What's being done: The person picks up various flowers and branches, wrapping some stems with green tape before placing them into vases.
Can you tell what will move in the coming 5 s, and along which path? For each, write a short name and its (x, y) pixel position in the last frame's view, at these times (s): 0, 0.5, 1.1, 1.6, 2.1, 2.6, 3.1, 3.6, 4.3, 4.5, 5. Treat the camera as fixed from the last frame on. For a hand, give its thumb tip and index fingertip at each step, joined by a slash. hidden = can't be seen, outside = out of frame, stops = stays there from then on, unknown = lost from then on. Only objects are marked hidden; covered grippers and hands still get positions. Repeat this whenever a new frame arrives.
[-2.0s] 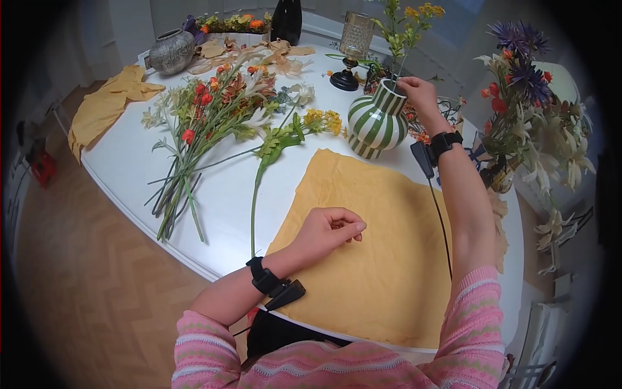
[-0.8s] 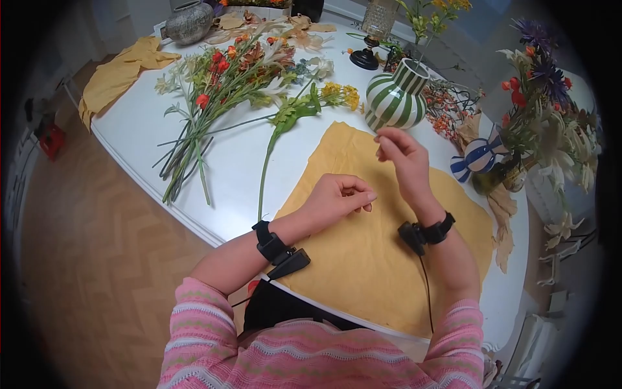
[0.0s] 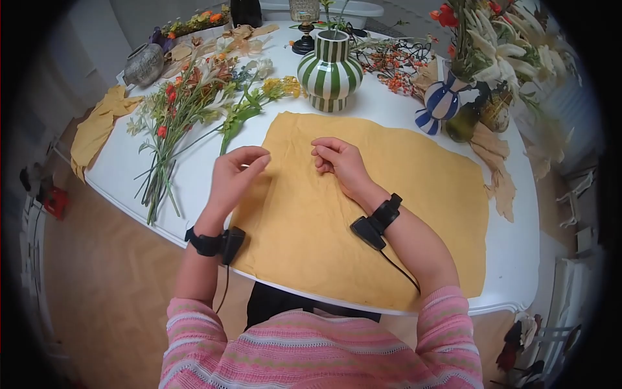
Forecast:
white flower with thick green stem and long leaf: (228, 134) (226, 139) (243, 136) (283, 108) (277, 115) (273, 116) (269, 125) stops
left hand: (270, 159)/(272, 155) (218, 184)/(209, 184) (245, 174)/(251, 176) (301, 150)/(303, 145) (295, 146)/(296, 142) (278, 141)/(290, 137) (290, 148)/(298, 149) (282, 142)/(290, 132) (280, 141)/(286, 143) (281, 142)/(286, 145) (280, 141)/(283, 137)
right hand: (320, 148)/(314, 146) (319, 151)/(313, 149) (316, 153)/(310, 152) (319, 152)/(306, 152) (303, 167)/(299, 169) (293, 187)/(294, 197) (302, 169)/(297, 186) (305, 167)/(298, 185) (302, 171)/(291, 188) (301, 169)/(295, 183) (303, 172)/(296, 188)

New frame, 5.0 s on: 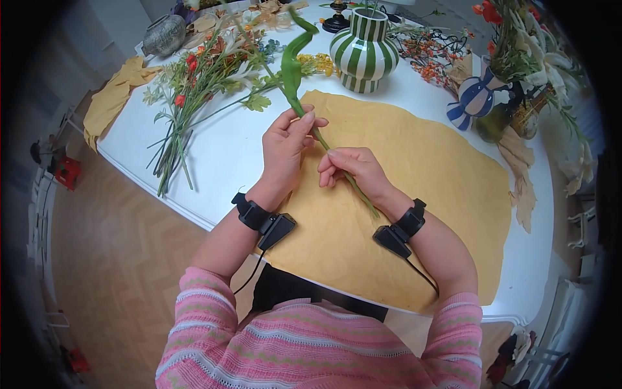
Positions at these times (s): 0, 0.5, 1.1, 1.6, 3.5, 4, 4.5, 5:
white flower with thick green stem and long leaf: (294, 99) (297, 95) (292, 97) (321, 91) (367, 77) outside outside outside
right hand: (332, 152)/(323, 169) (324, 163)/(319, 176) (332, 152)/(322, 163) (343, 140)/(330, 148) (372, 119)/(358, 125) (408, 32)/(391, 34) outside (354, 5)/(363, 11)

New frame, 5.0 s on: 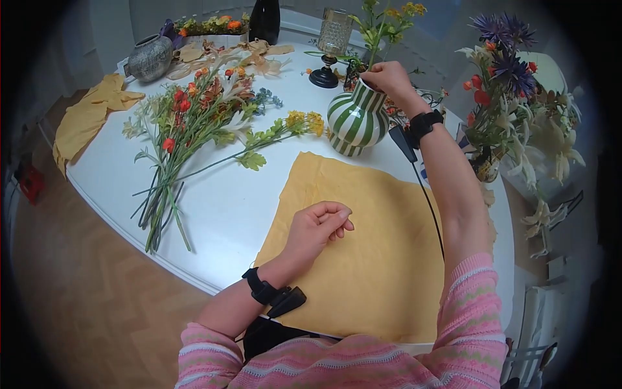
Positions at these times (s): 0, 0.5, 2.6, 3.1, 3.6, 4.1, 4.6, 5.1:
white flower with thick green stem and long leaf: (374, 51) (362, 47) (360, 52) (360, 55) (377, 54) (385, 55) (380, 54) (380, 54)
right hand: (364, 75)/(370, 82) (370, 82)/(374, 87) (374, 85)/(376, 87) (370, 80)/(373, 79) (383, 78)/(388, 78) (380, 80)/(386, 80) (375, 80)/(380, 83) (378, 80)/(379, 82)

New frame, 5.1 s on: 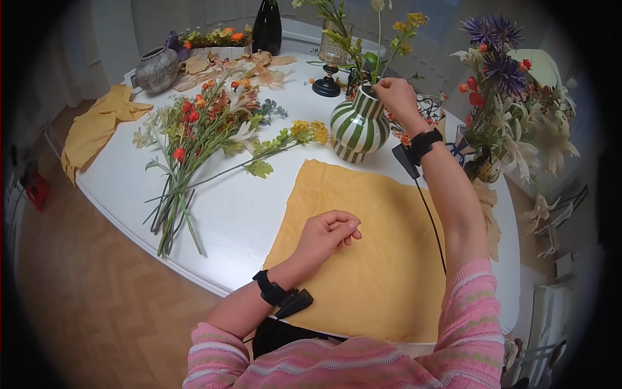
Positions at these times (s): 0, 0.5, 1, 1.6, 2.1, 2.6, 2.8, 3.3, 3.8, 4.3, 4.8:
yellow flower sprig with lobed leaves: (253, 159) (253, 159) (253, 159) (258, 140) (221, 89) (208, 104) (201, 104) (182, 109) (194, 112) (230, 120) (241, 122)
left hand: (353, 222)/(358, 225) (348, 218)/(352, 220) (257, 204)/(257, 193) (203, 170)/(206, 165) (218, 122)/(219, 119) (209, 136)/(209, 133) (192, 139)/(194, 136) (192, 135)/(195, 128) (201, 139)/(202, 136) (227, 144)/(227, 139) (226, 164)/(227, 157)
right hand: (376, 88)/(378, 90) (360, 128)/(361, 124) (366, 214)/(363, 213) (370, 238)/(365, 237) (375, 238)/(370, 240) (376, 239)/(370, 241) (375, 240)/(370, 243) stops

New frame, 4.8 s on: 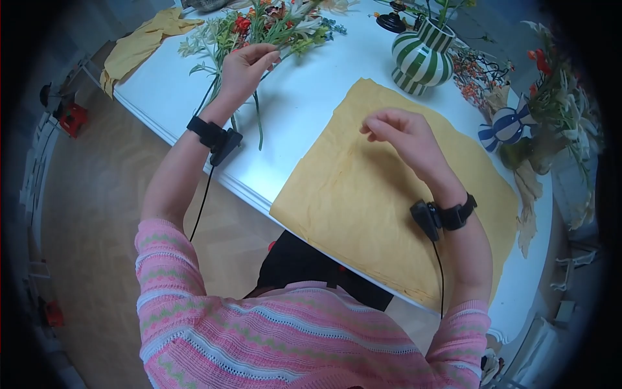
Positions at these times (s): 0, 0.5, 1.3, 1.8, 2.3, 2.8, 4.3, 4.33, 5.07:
yellow flower sprig with lobed leaves: (296, 24) (336, 16) outside (448, 43) (476, 81) (476, 81) outside outside outside
left hand: (274, 54)/(276, 50) (259, 74)/(261, 61) (270, 74)/(273, 61) (360, 134)/(367, 142) (392, 166)/(387, 171) (399, 175)/(392, 178) (397, 131)/(399, 137) (397, 131)/(399, 138) unknown
right hand: (372, 124)/(367, 127) (306, 29)/(300, 38) (344, 33)/(341, 53) (427, 63)/(410, 77) (450, 98)/(434, 103) (458, 107)/(436, 107) outside outside (436, 15)/(438, 18)

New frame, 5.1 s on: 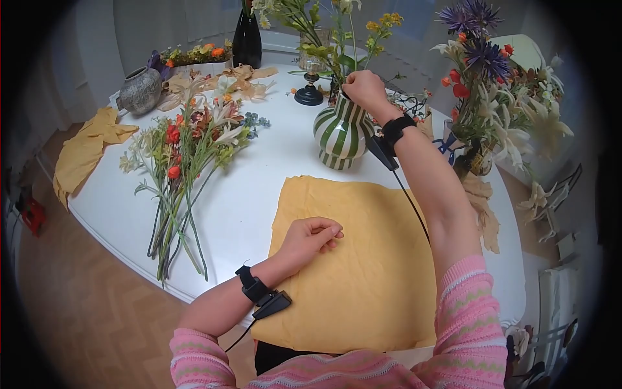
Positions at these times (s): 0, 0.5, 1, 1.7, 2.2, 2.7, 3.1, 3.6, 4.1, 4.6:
yellow flower sprig with lobed leaves: (333, 53) (331, 51) (332, 50) (334, 49) (338, 47) (339, 65) (339, 65) (339, 65) hidden hidden
white lily sprig with narrow leaves: (193, 170) (193, 170) (193, 170) (193, 170) (193, 170) (193, 170) (193, 170) (187, 169) (203, 169) (225, 184)
right hand: (348, 86)/(350, 88) (354, 91)/(357, 91) (354, 92)/(351, 86) (342, 78)/(347, 81) (347, 85)/(352, 80) (333, 171)/(333, 152) (357, 232)/(353, 221) (357, 247)/(350, 245) (359, 250)/(351, 250) (301, 243)/(294, 247)

